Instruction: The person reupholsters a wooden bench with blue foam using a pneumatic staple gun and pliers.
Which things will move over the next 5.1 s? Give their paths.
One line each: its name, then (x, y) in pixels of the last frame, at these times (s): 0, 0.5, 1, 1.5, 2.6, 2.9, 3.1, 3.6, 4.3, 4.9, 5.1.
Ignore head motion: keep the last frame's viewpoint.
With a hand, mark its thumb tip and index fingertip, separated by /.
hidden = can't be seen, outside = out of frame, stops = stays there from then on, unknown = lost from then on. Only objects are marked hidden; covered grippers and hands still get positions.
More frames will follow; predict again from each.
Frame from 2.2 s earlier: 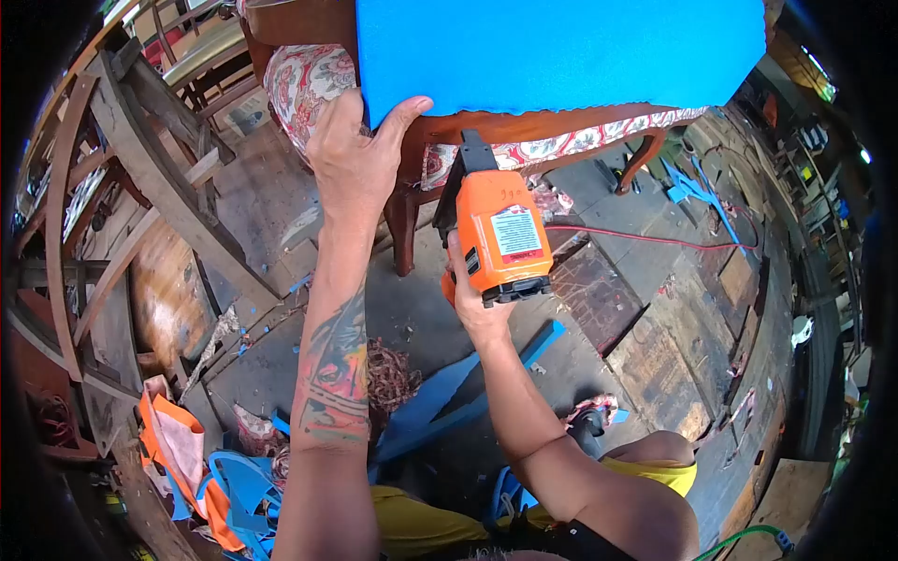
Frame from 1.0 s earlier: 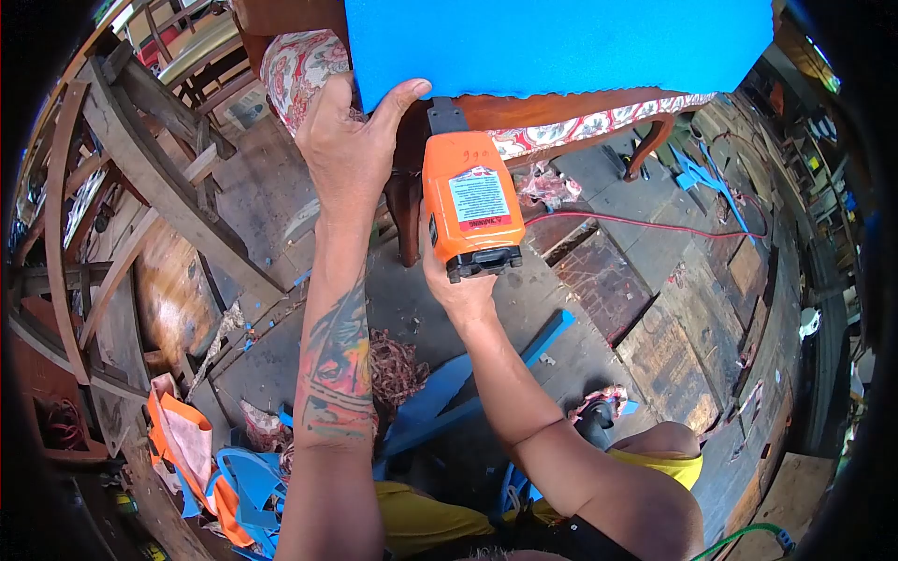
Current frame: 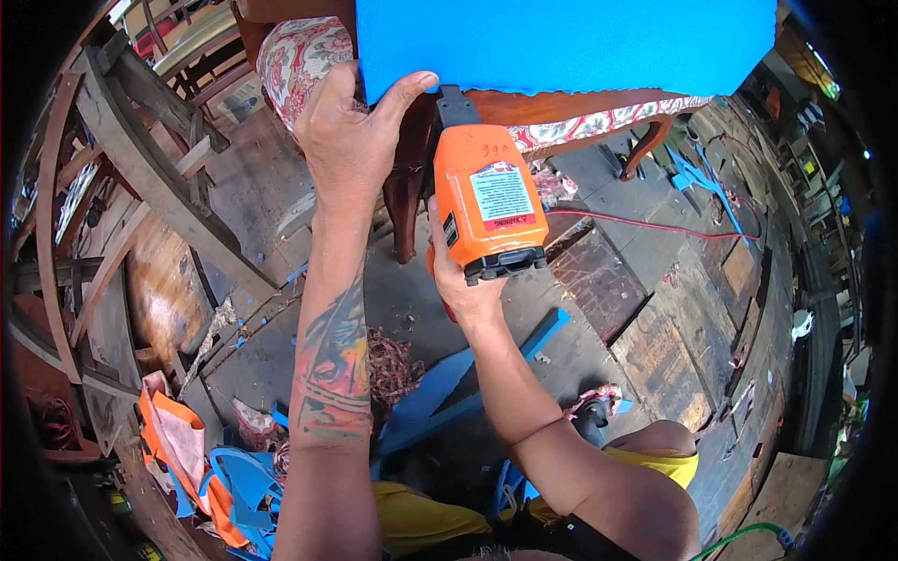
orange pneumatic staple gun: (485, 194) (485, 194) (567, 287) hidden (861, 256) hidden hidden hidden (789, 121) (752, 130) (751, 138)
left hand: (430, 80)/(375, 93) (428, 79)/(376, 90) (528, 145)/(424, 94) (702, 300)/(773, 302) unknown
right hand: (428, 211)/(437, 208) (427, 220)/(437, 209) (536, 275)/(539, 272) (578, 301)/(580, 302) (857, 247)/(856, 256) unknown

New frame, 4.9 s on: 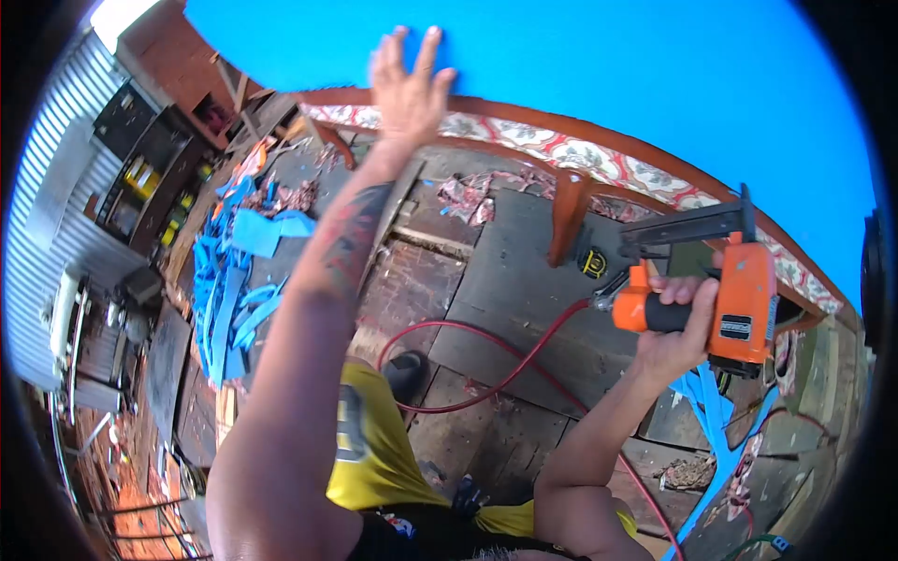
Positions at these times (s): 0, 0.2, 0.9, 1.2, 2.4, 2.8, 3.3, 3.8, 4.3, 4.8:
orange pneumatic staple gun: (723, 292) (686, 300) (566, 242) (600, 261) (514, 174) (512, 164) (516, 158) (513, 167) (499, 161) (497, 152)
left hand: (458, 76)/(432, 31) (447, 80)/(455, 38) unknown
right hand: (712, 283)/(698, 286) (664, 289)/(650, 292) (530, 224)/(534, 228) (563, 238)/(566, 234) (486, 190)/(499, 185) (486, 181)/(500, 177) (485, 176)/(507, 169) (473, 189)/(505, 166) (467, 179)/(487, 169) (468, 172)/(489, 164)

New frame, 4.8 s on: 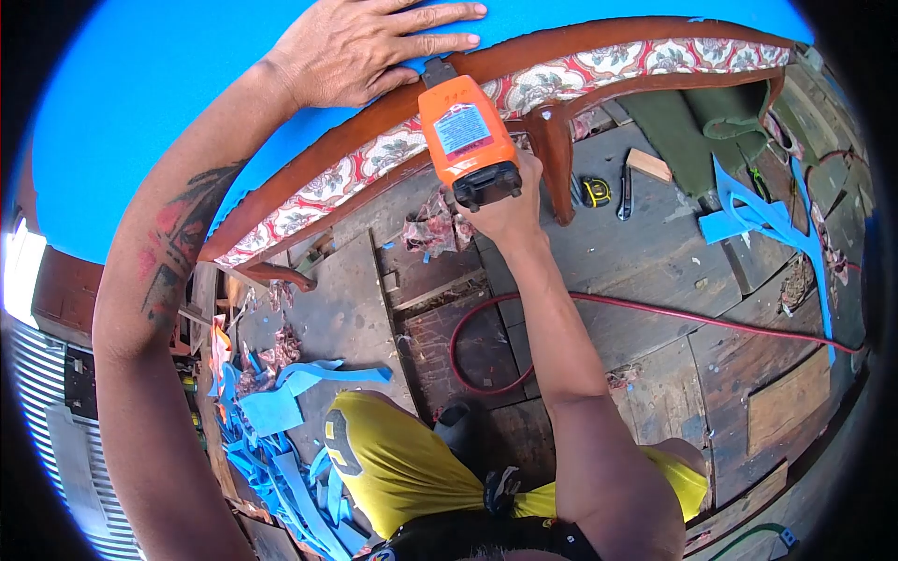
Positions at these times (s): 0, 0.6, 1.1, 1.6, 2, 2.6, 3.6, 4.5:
orange pneumatic staple gun: (464, 132) (455, 154) (445, 143) (437, 161) (433, 158) (413, 173) (395, 182) (387, 181)
right hand: (450, 179)/(467, 151) (440, 192)/(452, 170) (430, 188)/(442, 163) (417, 208)/(428, 183) (412, 210)/(425, 179) (402, 221)/(411, 192) (382, 227)/(393, 195) (373, 219)/(381, 192)

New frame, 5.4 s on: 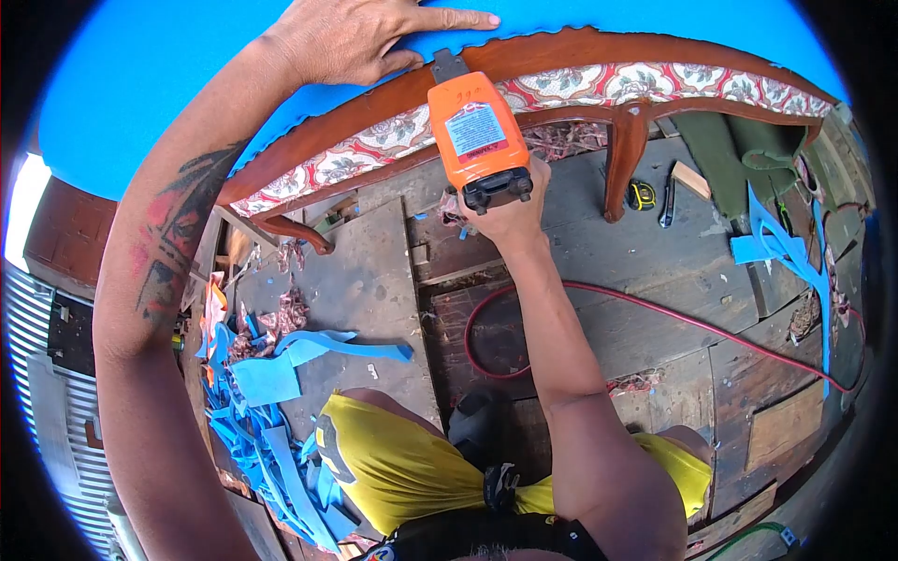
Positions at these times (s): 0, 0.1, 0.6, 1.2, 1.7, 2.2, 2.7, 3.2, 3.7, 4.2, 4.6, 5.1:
orange pneumatic staple gun: (476, 132) (475, 130) (457, 147) (453, 136) (437, 154) (430, 146) (419, 168) (411, 161) (400, 173) (392, 160) (382, 181) (374, 168)
right hand: (449, 177)/(470, 144) (447, 176)/(469, 141) (433, 193)/(452, 164) (423, 189)/(447, 150) (419, 197)/(434, 170) (401, 193)/(432, 126) (388, 210)/(416, 152) (388, 204)/(405, 174) (372, 214)/(396, 159) (365, 203)/(384, 156) (364, 213)/(381, 179) (354, 205)/(371, 169)

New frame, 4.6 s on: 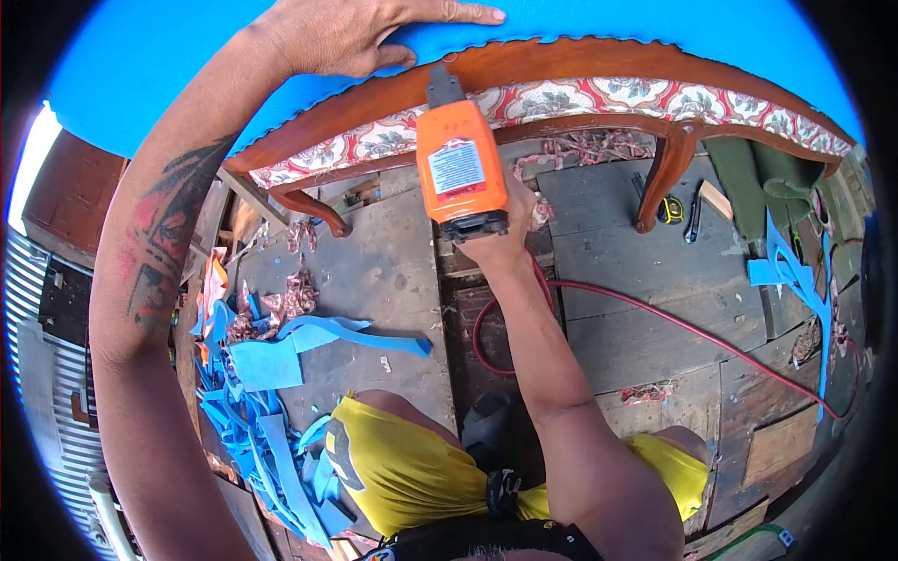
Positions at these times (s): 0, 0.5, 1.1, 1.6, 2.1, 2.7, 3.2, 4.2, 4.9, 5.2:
orange pneumatic staple gun: (457, 158) (450, 142) (436, 154) (430, 146) (417, 158) (409, 149) (579, 198) (803, 174) (806, 161) (805, 154)
left hand: (408, 53)/(513, 22) (413, 53)/(512, 23) (388, 60)/(479, 30) (387, 60)/(479, 29) (368, 59)/(470, 31) (368, 50)/(471, 30) (316, 24)/outside (801, 93)/(813, 100) stops
right hand: (432, 191)/(459, 155) (419, 181)/(447, 143) (410, 192)/(432, 156) (401, 185)/(427, 148) (392, 196)/(415, 156) (387, 187)/(412, 145) (530, 214)/(544, 198) (800, 184)/(802, 172) (801, 176)/(806, 165) (795, 175)/(808, 150)

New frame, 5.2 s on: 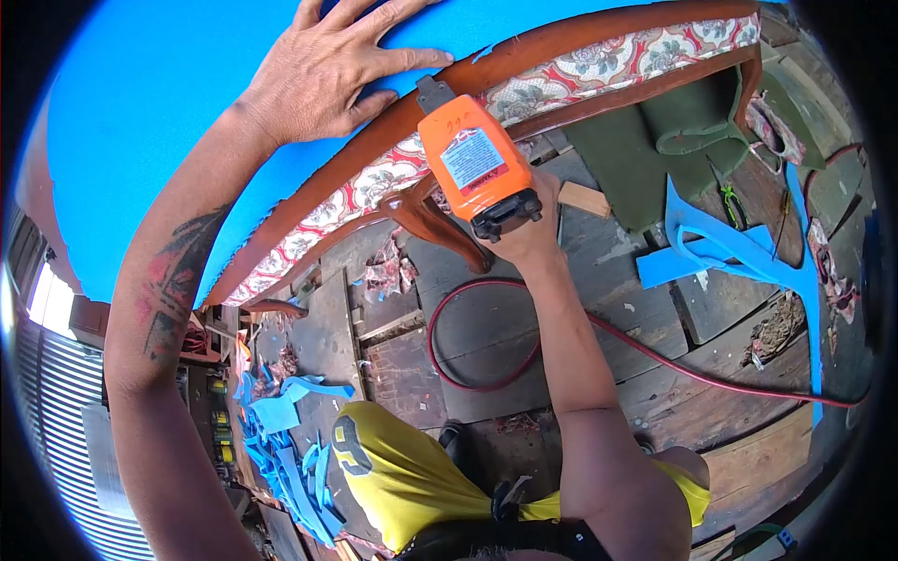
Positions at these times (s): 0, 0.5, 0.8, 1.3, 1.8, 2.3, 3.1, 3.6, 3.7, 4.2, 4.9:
orange pneumatic staple gun: (471, 158) (461, 151) (462, 167) (452, 163) (452, 178) (434, 176) (412, 189) (411, 178) (409, 179) (422, 198) (469, 190)
right hand: (447, 211)/(473, 148) (445, 200)/(468, 161) (428, 221)/(458, 149) (433, 212)/(453, 169) (432, 223)/(447, 178) (420, 231)/(437, 179) (404, 234)/(416, 189) (395, 229)/(414, 178) (394, 227)/(412, 178) (401, 242)/(418, 193) (441, 223)/(439, 208)

